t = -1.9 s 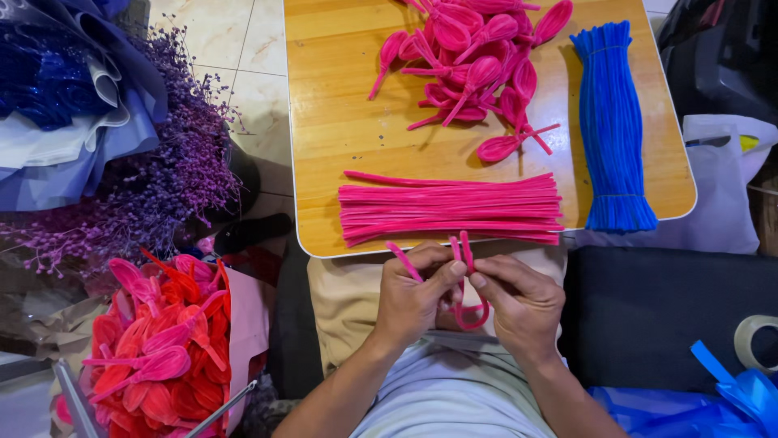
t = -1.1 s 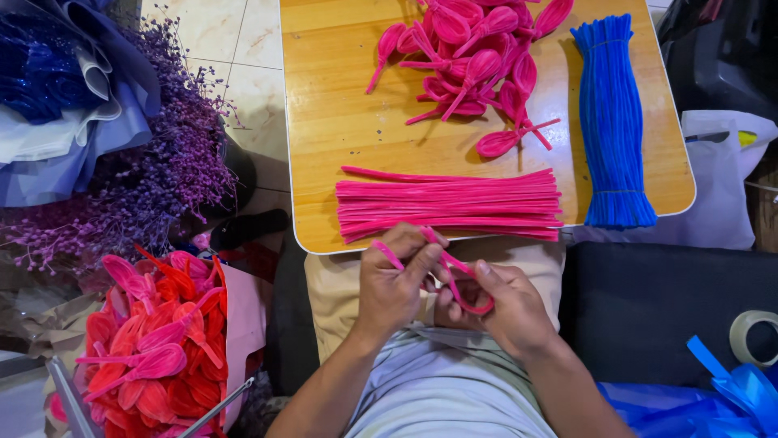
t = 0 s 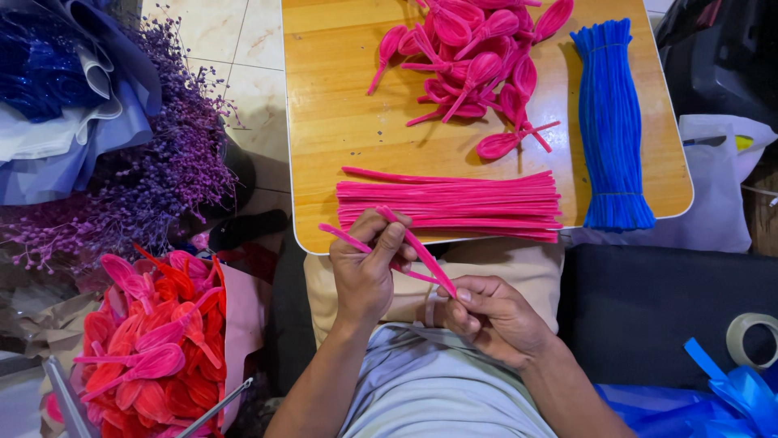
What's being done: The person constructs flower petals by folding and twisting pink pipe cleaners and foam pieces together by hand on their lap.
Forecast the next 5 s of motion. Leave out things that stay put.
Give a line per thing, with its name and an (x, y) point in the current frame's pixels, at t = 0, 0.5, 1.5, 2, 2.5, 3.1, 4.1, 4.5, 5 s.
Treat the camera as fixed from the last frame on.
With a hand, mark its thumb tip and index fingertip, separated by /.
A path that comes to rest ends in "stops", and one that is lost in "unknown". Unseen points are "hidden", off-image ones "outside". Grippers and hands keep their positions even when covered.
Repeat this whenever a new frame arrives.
pink pipe cleaner: (421, 251) (438, 222) (451, 222) (468, 263) (472, 270) (450, 259) (441, 258) (446, 251) (448, 256)
pink pipe cleaner: (374, 253) (416, 258) (405, 277) (439, 263) (437, 260) (392, 251) (387, 244) (405, 250) (394, 245)
left hand: (400, 222)/(409, 222) (464, 264)/(464, 257) (425, 233)/(425, 218) (470, 295)/(458, 302) (468, 291)/(462, 298) (443, 243)/(447, 251) (431, 232)/(444, 235) (450, 238)/(449, 242) (452, 245)/(457, 244)
right hand: (459, 299)/(441, 294) (460, 277)/(449, 280) (466, 281)/(456, 286) (463, 259)/(456, 247) (480, 245)/(478, 250) (460, 269)/(461, 261) (447, 273)/(435, 273) (445, 268)/(440, 263) (449, 268)/(441, 279)

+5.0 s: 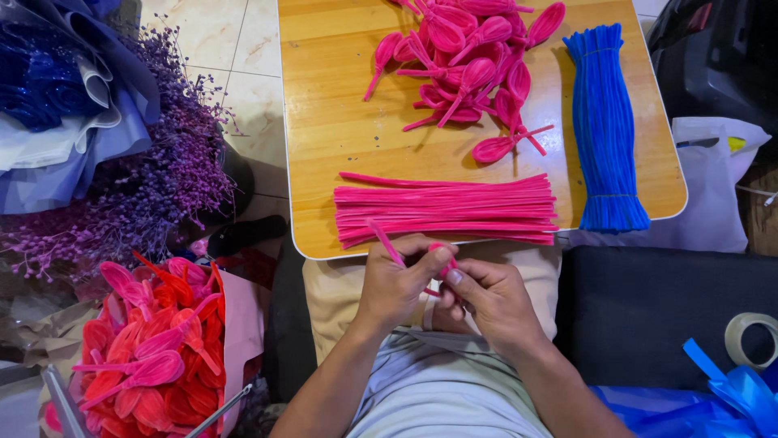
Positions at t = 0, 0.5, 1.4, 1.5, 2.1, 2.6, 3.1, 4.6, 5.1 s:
pink pipe cleaner: (445, 259) (440, 266) (428, 255) (433, 257) (339, 242) (342, 236) (362, 248) (409, 274) (402, 276)
pink pipe cleaner: (391, 249) (388, 249) (376, 250) (379, 250) (427, 212) (380, 240) (445, 273) (442, 257) (424, 242)
left hand: (449, 249)/(454, 248) (438, 239)/(448, 250) (403, 217)/(422, 226) (412, 223)/(430, 227) (346, 216)/(337, 197) (333, 197)/(338, 207) (366, 208)/(381, 215) (428, 231)/(437, 232) (414, 225)/(423, 223)
right hand: (446, 271)/(439, 282) (447, 276)/(439, 293) (467, 256)/(445, 274) (454, 271)/(438, 256) (470, 261)/(461, 253) (456, 301)/(444, 289) (505, 261)/(494, 250) (466, 267)/(434, 290) (459, 277)/(442, 284)

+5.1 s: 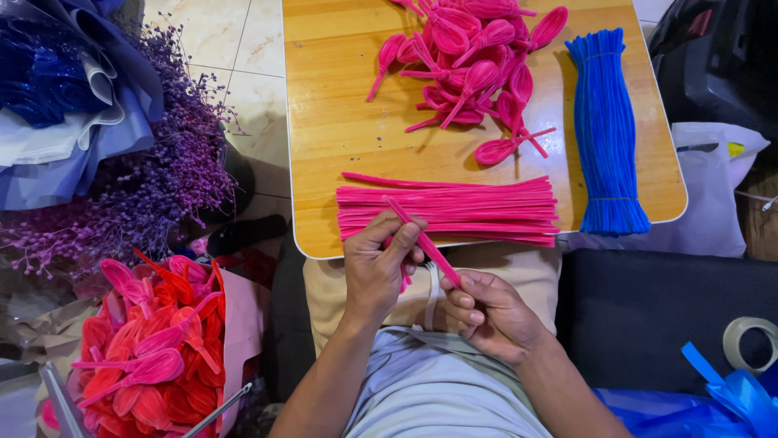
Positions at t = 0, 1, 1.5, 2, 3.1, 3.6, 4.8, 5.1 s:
pink pipe cleaner: (404, 277) (412, 271) (416, 267) (408, 259) (413, 287) (414, 256) (436, 279) (426, 283)
pink pipe cleaner: (425, 243) (460, 262) (450, 267) (446, 263) (446, 273) (471, 249) (450, 256) (439, 253)
left hand: (416, 226)/(425, 224) (471, 283)/(451, 294) (454, 263)/(457, 270) (439, 239)/(447, 245) (440, 242)/(447, 241) (412, 253)/(426, 206) (431, 245)/(436, 231) (430, 244)/(437, 235)
right hand: (460, 279)/(443, 285) (470, 260)/(461, 252) (479, 255)/(477, 257) (453, 261)/(445, 263) (449, 268)/(441, 280) (478, 253)/(468, 248) (451, 263)/(454, 245) (443, 264)/(439, 262)

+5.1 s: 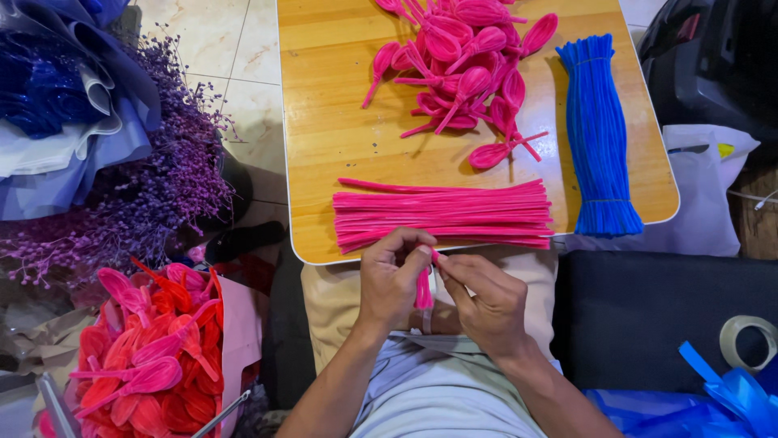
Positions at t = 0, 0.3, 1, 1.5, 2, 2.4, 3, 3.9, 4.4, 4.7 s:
pink pipe cleaner: (423, 287) (421, 277) (419, 270) (432, 275) (422, 287) (427, 311) (443, 307) (460, 282) (458, 288) (439, 300)
pink pipe cleaner: (435, 257) (444, 259) (439, 250) (454, 262) hidden hidden hidden hidden hidden hidden
pink pipe cleaner: hidden hidden (426, 173) (384, 243) (439, 265) (449, 266) (478, 243) (499, 226) (497, 237) (476, 268)
left hand: (427, 248)/(433, 240) (411, 241)/(420, 231) (403, 234)/(400, 222) (421, 241)/(422, 229) (427, 241)/(436, 245) (441, 255)/(443, 275) (474, 298)/(470, 290) (463, 270)/(468, 291) (456, 277)/(457, 300) (449, 287)/(446, 308)
right hand: (439, 267)/(435, 265) (475, 230)/(473, 223) (498, 222)/(498, 215) (449, 267)/(443, 262) (462, 277)/(453, 274) (478, 250)/(465, 251) (488, 241)/(476, 245) (507, 235)/(499, 242) (505, 247)/(491, 252) (458, 293)/(446, 279)

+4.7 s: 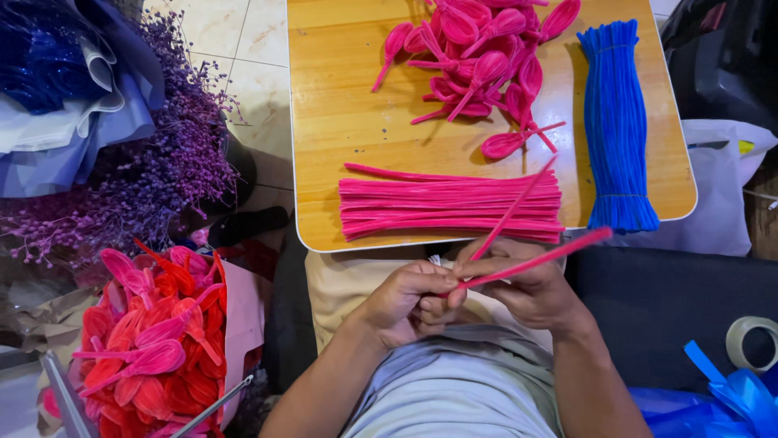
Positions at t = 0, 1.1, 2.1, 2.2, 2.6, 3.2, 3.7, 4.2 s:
pink pipe cleaner: (447, 292) hidden (437, 277) (437, 295) (442, 277) (444, 274) (451, 257) (441, 280)
pink pipe cleaner: (486, 262) (479, 240) (458, 244) (449, 252) (435, 241) (427, 228) (418, 234) (426, 232)
left hand: (458, 280)/(454, 301) (453, 267)/(453, 270) (454, 271)/(448, 264) (454, 277)/(444, 278) (440, 250)/(440, 250) (446, 245)/(444, 248) (441, 263)/(432, 266) (448, 272)/(443, 277)
right hand: (468, 287)/(456, 271) (464, 256)/(474, 267) (457, 265)/(462, 267) (455, 267)/(452, 265) (467, 253)/(458, 253) (452, 272)/(441, 276) (470, 257)/(467, 269) (455, 270)/(446, 272)

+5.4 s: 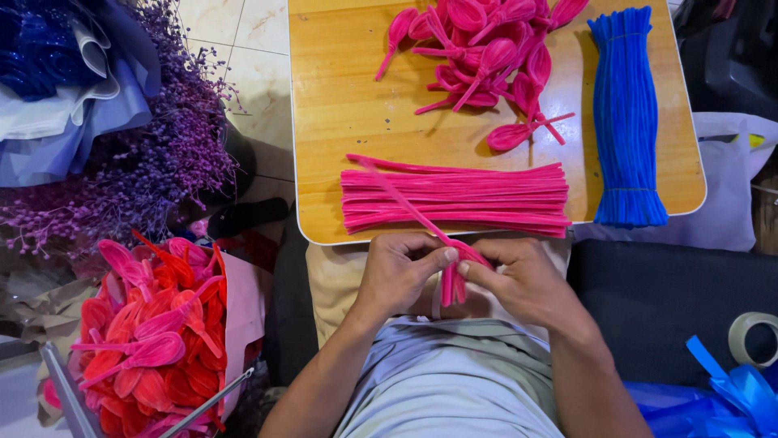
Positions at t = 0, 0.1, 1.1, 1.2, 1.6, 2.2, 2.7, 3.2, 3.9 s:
pink pipe cleaner: (455, 270) (455, 269) (453, 261) (452, 261) (451, 256) (451, 255) (449, 250) (457, 247) (459, 244)
pink pipe cleaner: (419, 217) (419, 216) (407, 217) (411, 210) (416, 200) (426, 201) (405, 205) (393, 190) hidden
left hand: (458, 250)/(457, 252) (455, 247)/(454, 246) (447, 244)/(440, 257) (446, 238)/(441, 250) (445, 229)/(438, 235) (453, 244)/(446, 244) (455, 235)/(447, 253) (435, 224)/(443, 219) (453, 245)/(450, 254)
right hand: (457, 267)/(473, 283) (452, 268)/(467, 291) (458, 270)/(461, 282) (448, 276)/(458, 288) (438, 268)/(449, 283) (437, 273)/(447, 287) (440, 269)/(446, 291) (452, 267)/(455, 293) (452, 256)/(458, 278)

